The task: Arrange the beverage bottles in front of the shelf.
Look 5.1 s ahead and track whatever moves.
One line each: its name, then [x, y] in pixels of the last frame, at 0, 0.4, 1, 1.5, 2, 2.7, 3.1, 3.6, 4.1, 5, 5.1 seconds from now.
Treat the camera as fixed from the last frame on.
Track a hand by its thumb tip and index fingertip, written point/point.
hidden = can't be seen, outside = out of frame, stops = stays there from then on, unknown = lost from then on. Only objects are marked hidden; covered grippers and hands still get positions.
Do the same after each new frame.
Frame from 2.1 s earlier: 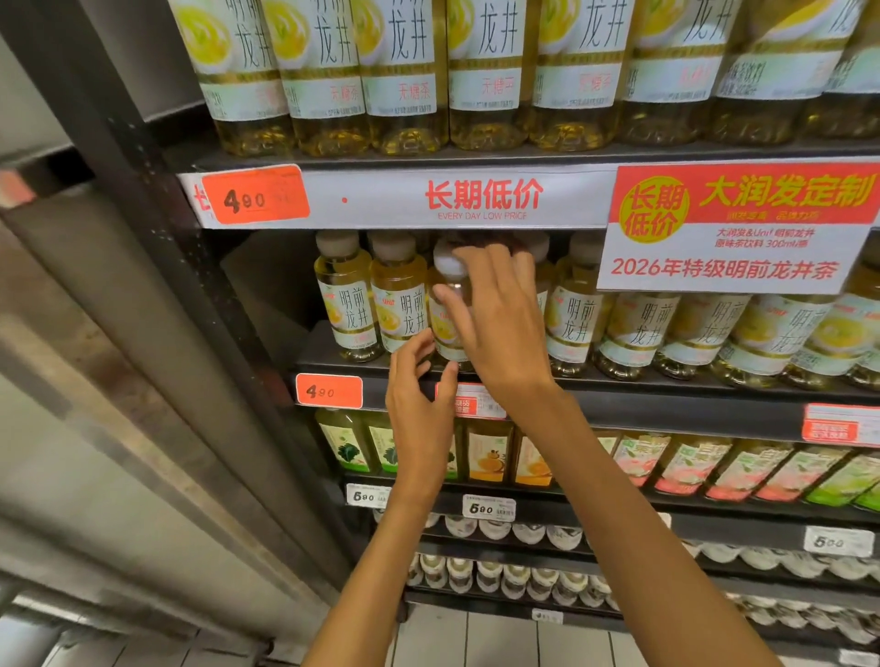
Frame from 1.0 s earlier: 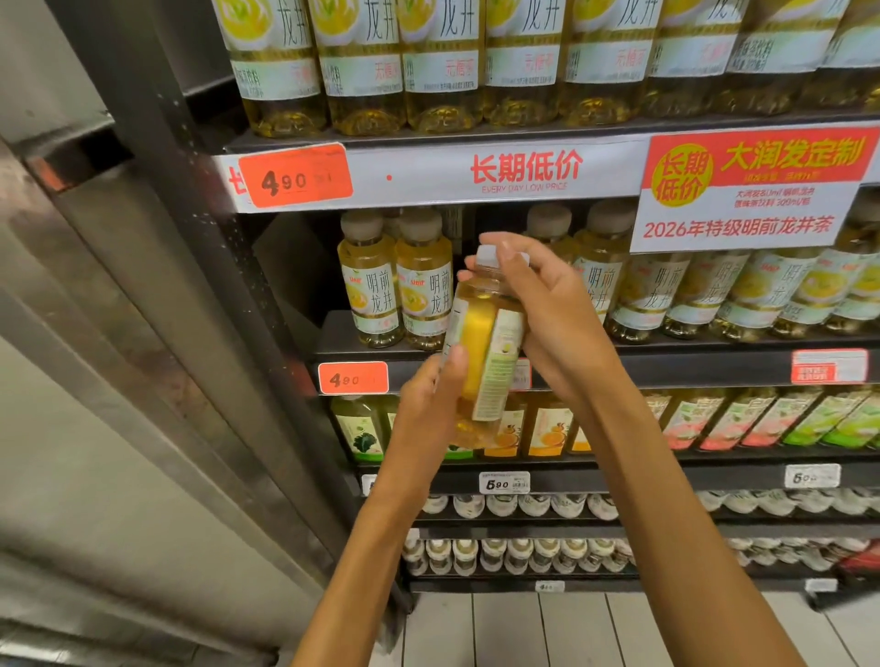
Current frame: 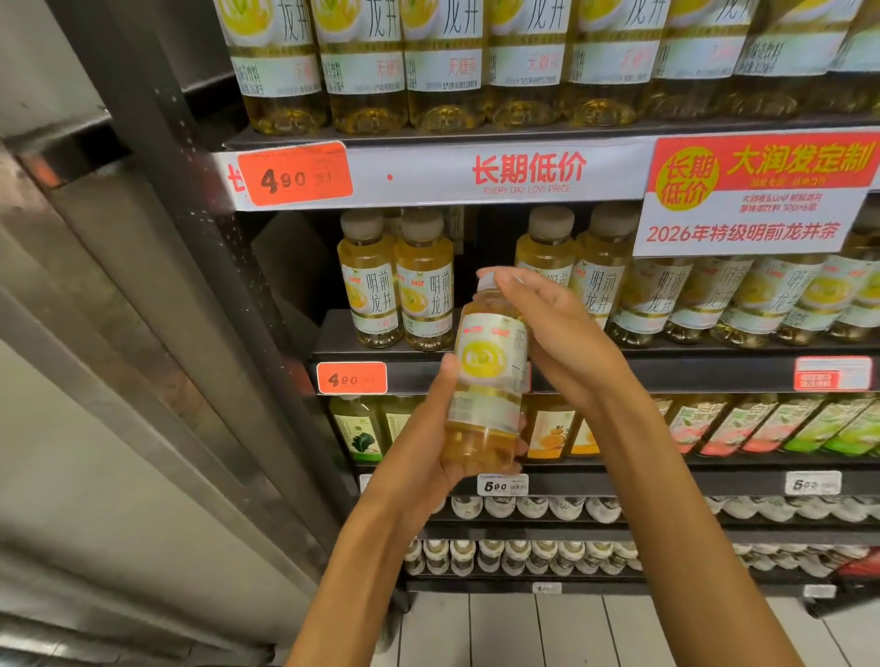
small white-capped green tea bottle: [488, 374] [495, 371] [491, 339] [472, 350] [495, 334] [486, 301] [484, 289] [482, 281] [480, 273] [475, 255] [475, 255]
small white-capped green tea bottle: [425, 281] [425, 281] [425, 281] [425, 281] [425, 281] [425, 281] [425, 281] [425, 281] [421, 283] [432, 364] [432, 364]
left hand: [457, 355]/[521, 382] [471, 353]/[548, 370] [513, 400]/[500, 359] [502, 387]/[464, 313] [506, 390]/[486, 338] [501, 345]/[460, 315] [500, 332]/[459, 311] [466, 356]/[463, 316] [426, 346]/[403, 310] [382, 371]/[435, 362] [381, 362]/[435, 365]
right hand: [493, 275]/[472, 269] [489, 301]/[463, 341] [498, 289]/[483, 245] [480, 398]/[472, 299] [491, 318]/[509, 244] [487, 283]/[510, 232] [496, 279]/[507, 258] [486, 275]/[506, 250] [407, 251]/[437, 247] [431, 263]/[415, 246] [432, 269]/[421, 253]

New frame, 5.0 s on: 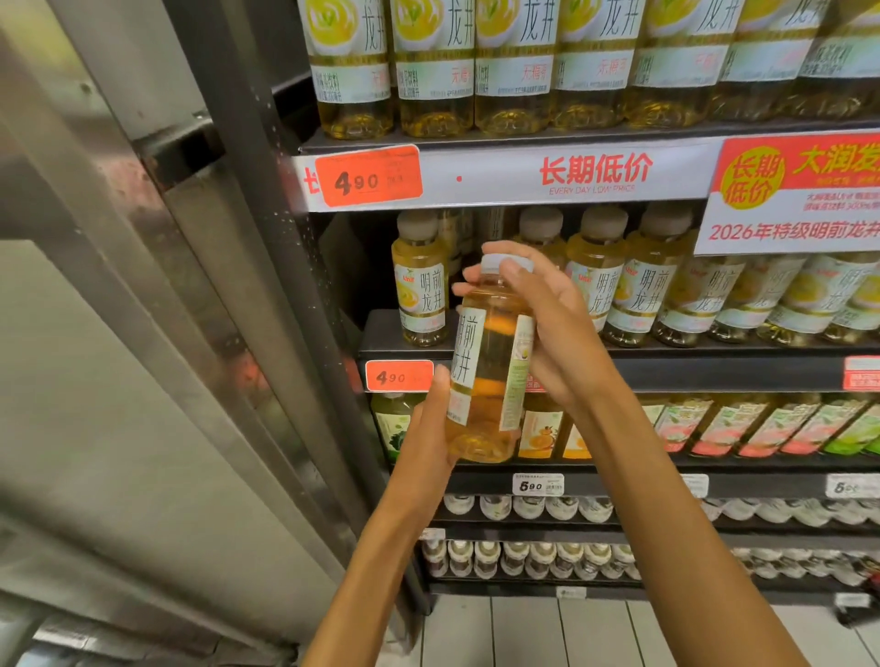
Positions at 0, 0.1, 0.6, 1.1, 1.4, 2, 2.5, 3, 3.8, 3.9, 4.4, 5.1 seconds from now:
small white-capped green tea bottle: [491, 360] [490, 362] [496, 385] [508, 377] [519, 385] [526, 353] [555, 342] [540, 329] [489, 293] [494, 288] [489, 275] [489, 254]
left hand: [448, 367]/[493, 359] [449, 358]/[494, 362] [451, 362]/[513, 376] [482, 354]/[553, 367] [505, 376]/[568, 399] [528, 377]/[544, 369] [544, 394]/[524, 311] [515, 364]/[511, 341] [502, 345]/[455, 309] [505, 344]/[457, 309] [502, 329]/[458, 322] [452, 320]/[384, 284]
right hand: [498, 262]/[480, 245] [498, 268]/[486, 252] [505, 263]/[477, 272] [496, 303]/[469, 326] [502, 298]/[481, 312] [545, 273]/[515, 254] [567, 356]/[535, 275] [536, 299]/[539, 228] [482, 286]/[486, 230] [485, 282]/[493, 229] [481, 276]/[501, 234] [402, 256]/[427, 248]

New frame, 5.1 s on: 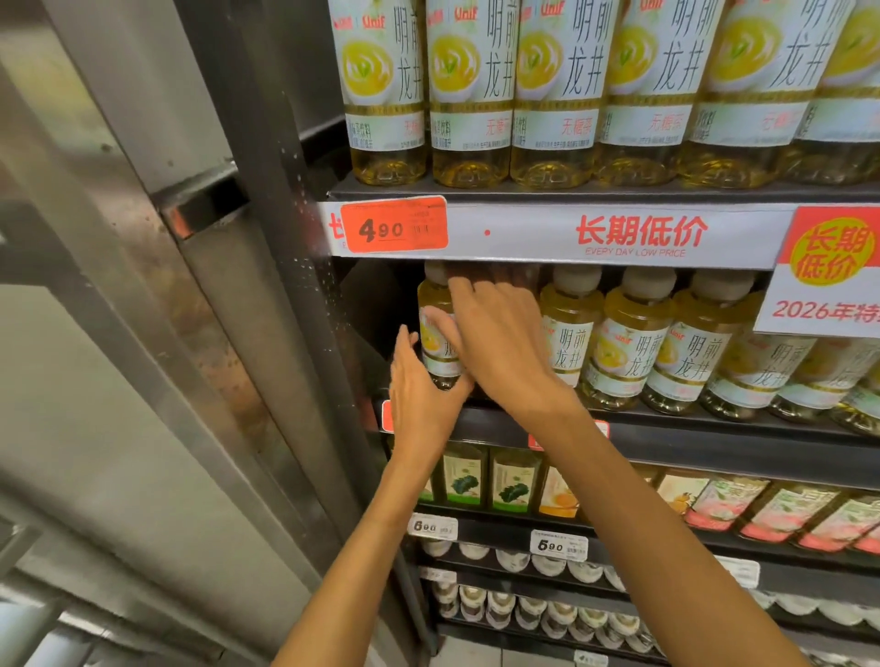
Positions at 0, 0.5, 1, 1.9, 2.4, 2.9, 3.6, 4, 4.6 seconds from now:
small white-capped green tea bottle: [441, 327] [429, 356] [477, 405] [482, 447] [496, 435] [497, 389] [472, 396] [438, 347] [437, 331]
left hand: [475, 366]/[409, 322] [453, 403]/[409, 349] [436, 416]/[484, 414] [446, 420]/[553, 482] [484, 442]/[510, 439] [517, 457]/[487, 383] [489, 446]/[473, 402] [458, 386]/[436, 346] [459, 372]/[426, 332]
right hand: [425, 301]/[453, 292] [414, 320]/[416, 272] [484, 307]/[467, 288] [492, 329]/[462, 336] [493, 318]/[474, 315] [477, 409]/[486, 307] [476, 341]/[471, 290] [427, 313]/[428, 274] [451, 314]/[460, 286]

